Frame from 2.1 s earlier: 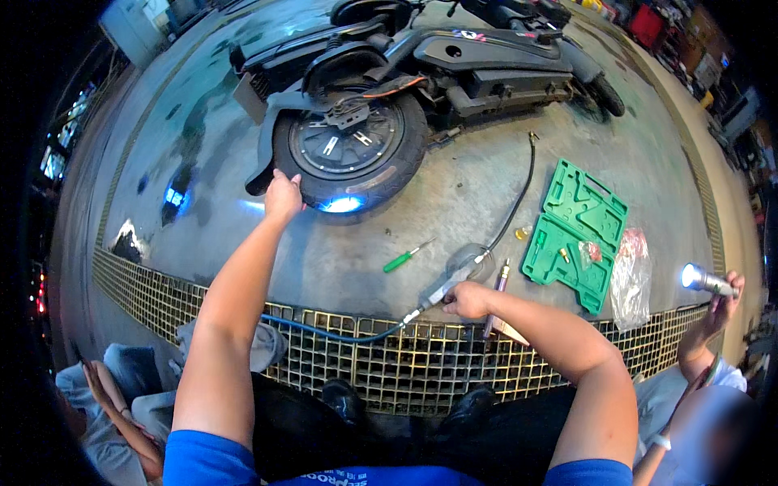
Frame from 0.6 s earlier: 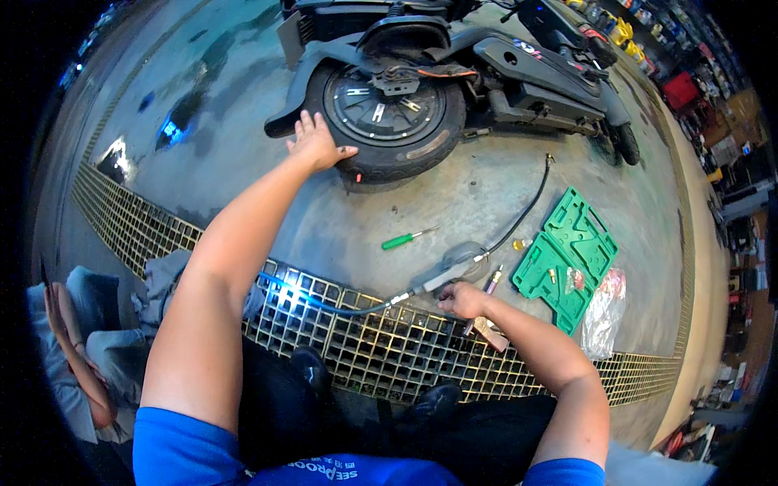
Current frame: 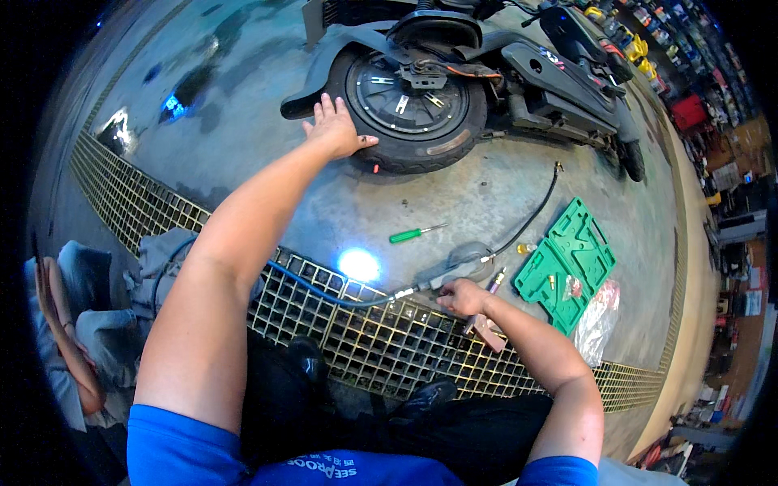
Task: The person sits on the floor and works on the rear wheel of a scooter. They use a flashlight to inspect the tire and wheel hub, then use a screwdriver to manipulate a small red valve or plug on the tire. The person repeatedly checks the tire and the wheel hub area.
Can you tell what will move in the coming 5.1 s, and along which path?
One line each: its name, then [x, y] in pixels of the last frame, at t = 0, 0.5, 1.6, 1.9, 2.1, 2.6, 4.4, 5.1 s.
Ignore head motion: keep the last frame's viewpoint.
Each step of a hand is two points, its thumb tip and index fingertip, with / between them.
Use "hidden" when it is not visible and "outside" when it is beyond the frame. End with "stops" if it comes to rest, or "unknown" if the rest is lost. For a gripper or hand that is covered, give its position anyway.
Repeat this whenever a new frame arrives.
left hand: [373, 141]/[335, 96] [360, 145]/[335, 96] [362, 143]/[338, 96] [357, 140]/[340, 97] [355, 139]/[340, 98] [356, 141]/[340, 98] [331, 160]/[319, 151] [312, 162]/[306, 146]
right hand: [438, 302]/[443, 296] [438, 302]/[443, 298] [461, 296]/[466, 290] [455, 301]/[459, 292] [452, 300]/[457, 293] [423, 266]/[423, 251] [439, 281]/[438, 272] [532, 278]/[537, 276]

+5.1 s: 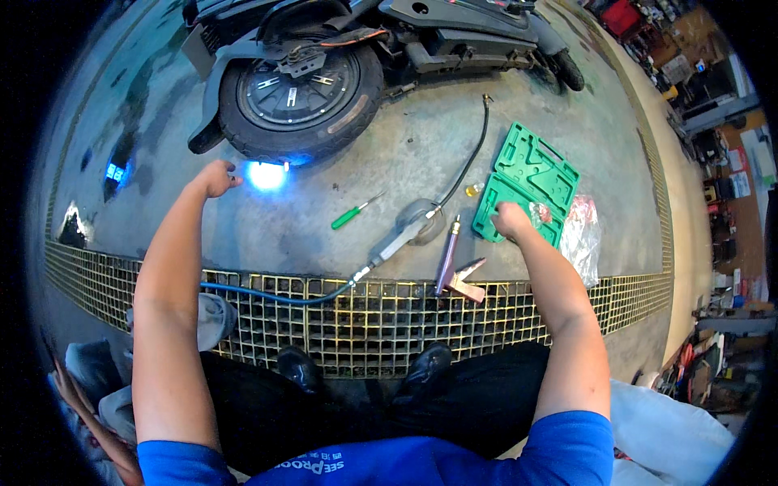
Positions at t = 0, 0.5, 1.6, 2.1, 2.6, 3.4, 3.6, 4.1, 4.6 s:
left hand: [240, 182]/[231, 169] [255, 184]/[247, 173] [242, 183]/[233, 173] [237, 186]/[227, 175] [238, 181]/[229, 171] [220, 178]/[213, 171] [224, 138]/[216, 136] [250, 151]/[249, 118] [292, 151]/[268, 122]
right hand: [493, 217]/[498, 214] [523, 243]/[527, 241] [511, 230]/[519, 226] [506, 228]/[518, 224] [509, 228]/[520, 225] [503, 224]/[508, 220] [500, 219]/[501, 217] [335, 140]/[315, 108] [411, 195]/[408, 178]

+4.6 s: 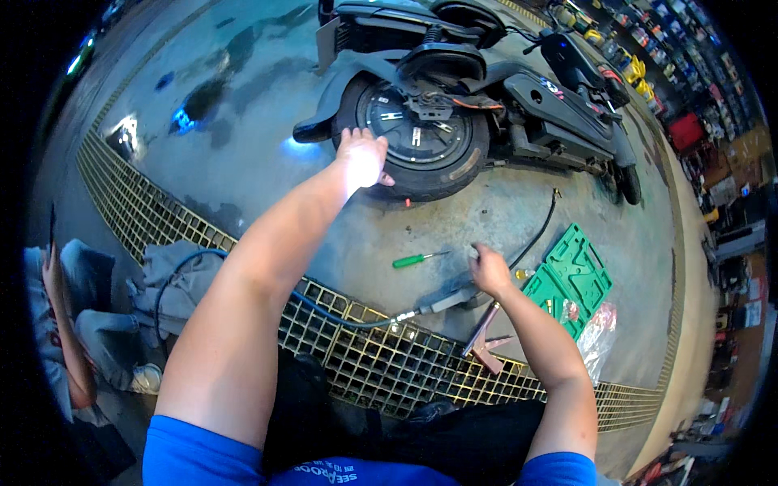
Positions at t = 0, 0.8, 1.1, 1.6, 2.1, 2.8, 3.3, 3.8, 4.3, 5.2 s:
green-handled screwdriver: [415, 259] [415, 259] [415, 259] [415, 259] [415, 259] [415, 259] [400, 258] [482, 273] [555, 284] [527, 408]
left hand: [389, 182]/[375, 145] [368, 175]/[370, 138] [368, 178]/[368, 141] [363, 170]/[366, 135] [363, 169]/[366, 134] [362, 164]/[369, 131] [356, 166]/[363, 134] [347, 161]/[358, 129] [350, 165]/[359, 131] [328, 144]/[341, 120]
right hand: [473, 261]/[474, 245] [490, 266]/[495, 263] [494, 271]/[496, 267] [534, 284]/[539, 284] [538, 295]/[542, 296] [448, 269]/[445, 267] [405, 258]/[406, 256] [569, 333]/[568, 326] [544, 290]/[543, 287] [534, 406]/[532, 402]

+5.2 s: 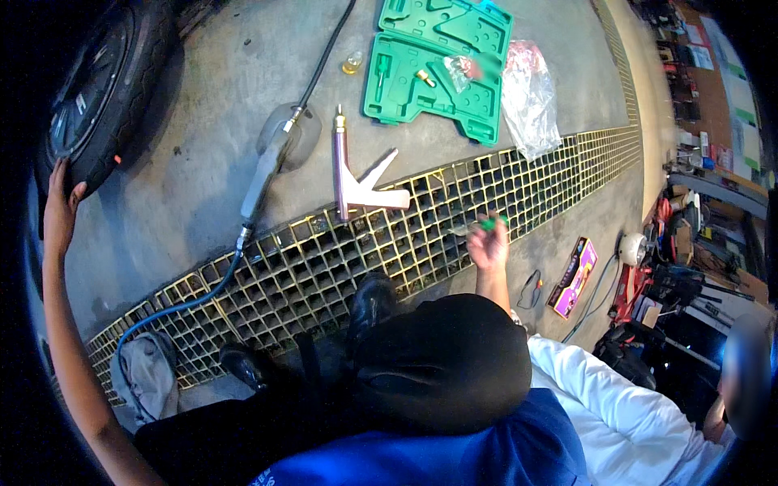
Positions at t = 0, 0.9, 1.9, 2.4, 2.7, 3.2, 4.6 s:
green-handled screwdriver: [485, 225] [514, 170] [474, 123] [488, 202] [505, 193] [440, 103] hidden
scooter rear wheel with black tire: [103, 95] [105, 91] [103, 78] [108, 80] [111, 81] [105, 91] [94, 95]
right hand: [494, 217]/[488, 212] [519, 158]/[514, 161] [474, 118]/[475, 110] [491, 185]/[489, 191] [494, 187]/[495, 196] [461, 104]/[461, 101] [345, 138]/[327, 115]

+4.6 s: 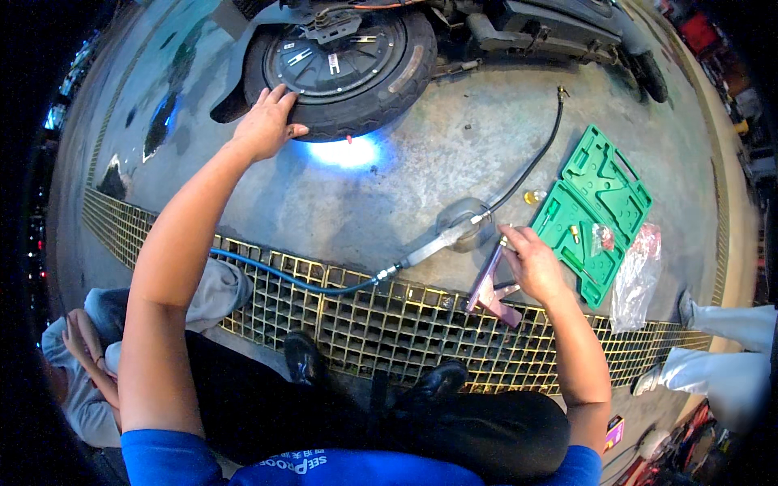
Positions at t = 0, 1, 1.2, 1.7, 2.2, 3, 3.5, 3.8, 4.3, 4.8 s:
left hand: [300, 129]/[294, 90] [312, 128]/[300, 92] [310, 128]/[299, 91] [306, 132]/[297, 93] [301, 136]/[297, 94] [271, 106]/[259, 105] [292, 108]/[262, 97] [288, 111]/[258, 93] [275, 105]/[251, 78] [278, 106]/[251, 79]
right hand: [509, 253]/[506, 229] [380, 207]/[370, 164] [410, 208]/[409, 196] [470, 136]/[467, 132] [480, 143]/[478, 139] [451, 136]/[452, 129] [444, 82]/[446, 74] [417, 34]/[423, 29] [407, 31]/[412, 26] [405, 28]/[415, 18]

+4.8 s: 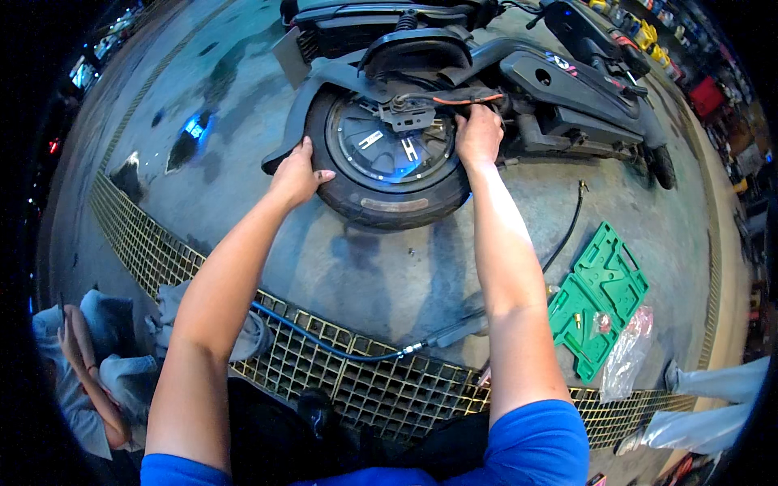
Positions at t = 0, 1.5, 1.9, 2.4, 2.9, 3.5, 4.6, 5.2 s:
scooter rear wheel with black tire: [391, 151] [393, 152] [393, 153] [391, 153] [391, 152] [394, 152] [379, 153] [376, 154]
left hand: [329, 174]/[304, 136] [333, 176]/[306, 139] [336, 178]/[307, 146] [327, 175]/[303, 138] [331, 176]/[304, 139] [334, 177]/[305, 142] [316, 171]/[298, 138] [312, 169]/[294, 139]
right hand: [460, 119]/[470, 110] [460, 117]/[470, 110] [458, 116]/[469, 111] [457, 117]/[471, 108] [458, 114]/[472, 108] [457, 116]/[471, 108] [446, 113]/[461, 107] [444, 112]/[456, 105]

